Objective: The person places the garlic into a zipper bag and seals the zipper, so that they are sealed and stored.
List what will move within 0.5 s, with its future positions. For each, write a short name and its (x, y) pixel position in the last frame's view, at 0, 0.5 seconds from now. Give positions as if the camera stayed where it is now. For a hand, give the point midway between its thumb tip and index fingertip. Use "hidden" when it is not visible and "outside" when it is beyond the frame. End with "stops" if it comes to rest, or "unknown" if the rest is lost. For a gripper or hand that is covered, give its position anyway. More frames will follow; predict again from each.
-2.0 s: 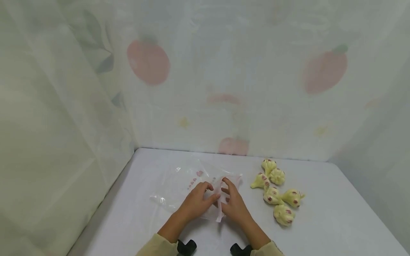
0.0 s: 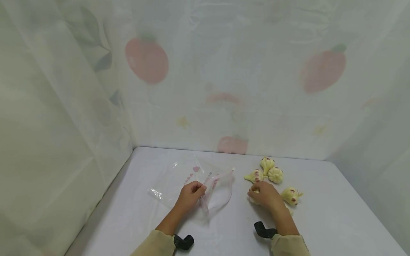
right hand: (245, 194) (242, 181)

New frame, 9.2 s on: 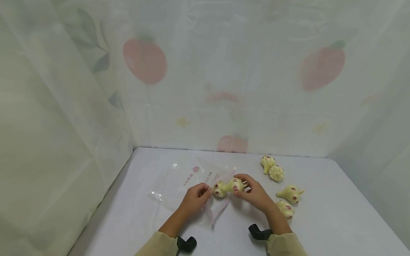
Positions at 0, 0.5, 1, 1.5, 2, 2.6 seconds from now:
garlic bulb: (236, 186) (228, 187) (227, 189) (222, 192) (219, 186) (220, 185)
right hand: (230, 185) (221, 189) (221, 192) (219, 194) (222, 196) (229, 186)

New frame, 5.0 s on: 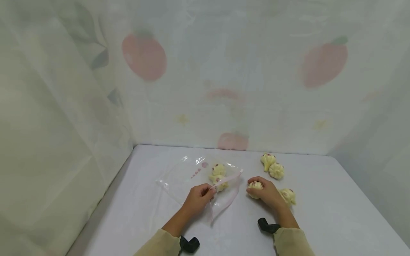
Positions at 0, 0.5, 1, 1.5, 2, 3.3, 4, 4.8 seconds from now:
garlic bulb: (255, 189) (254, 189) (257, 185) (254, 182) (252, 183) (252, 177) (253, 179) (251, 180)
right hand: (244, 187) (243, 184) (248, 179) (247, 178) (246, 184) (246, 175) (246, 177) (245, 179)

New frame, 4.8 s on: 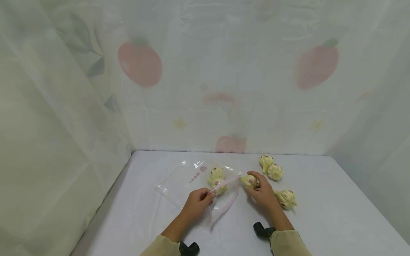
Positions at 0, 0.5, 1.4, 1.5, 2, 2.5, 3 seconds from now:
garlic bulb: (250, 182) (250, 182) (236, 189) (234, 191) (227, 193) (222, 194) (218, 195)
right hand: (244, 181) (245, 182) (230, 190) (229, 191) (222, 195) (223, 198) (215, 202)

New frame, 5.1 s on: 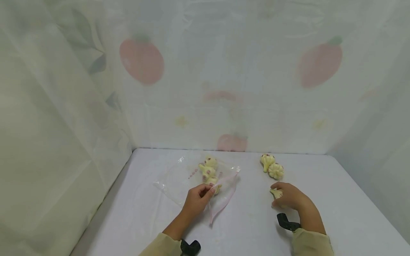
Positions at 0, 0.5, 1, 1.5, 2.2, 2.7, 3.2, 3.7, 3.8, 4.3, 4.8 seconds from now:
garlic bulb: (281, 194) (273, 192) (264, 186) (260, 184) (255, 185) (253, 186) (253, 187) (253, 187) (253, 187) (252, 187) (247, 190)
right hand: (268, 197) (261, 196) (255, 187) (251, 180) (250, 181) (248, 184) (248, 182) (248, 184) (248, 184) (245, 185) (241, 188)

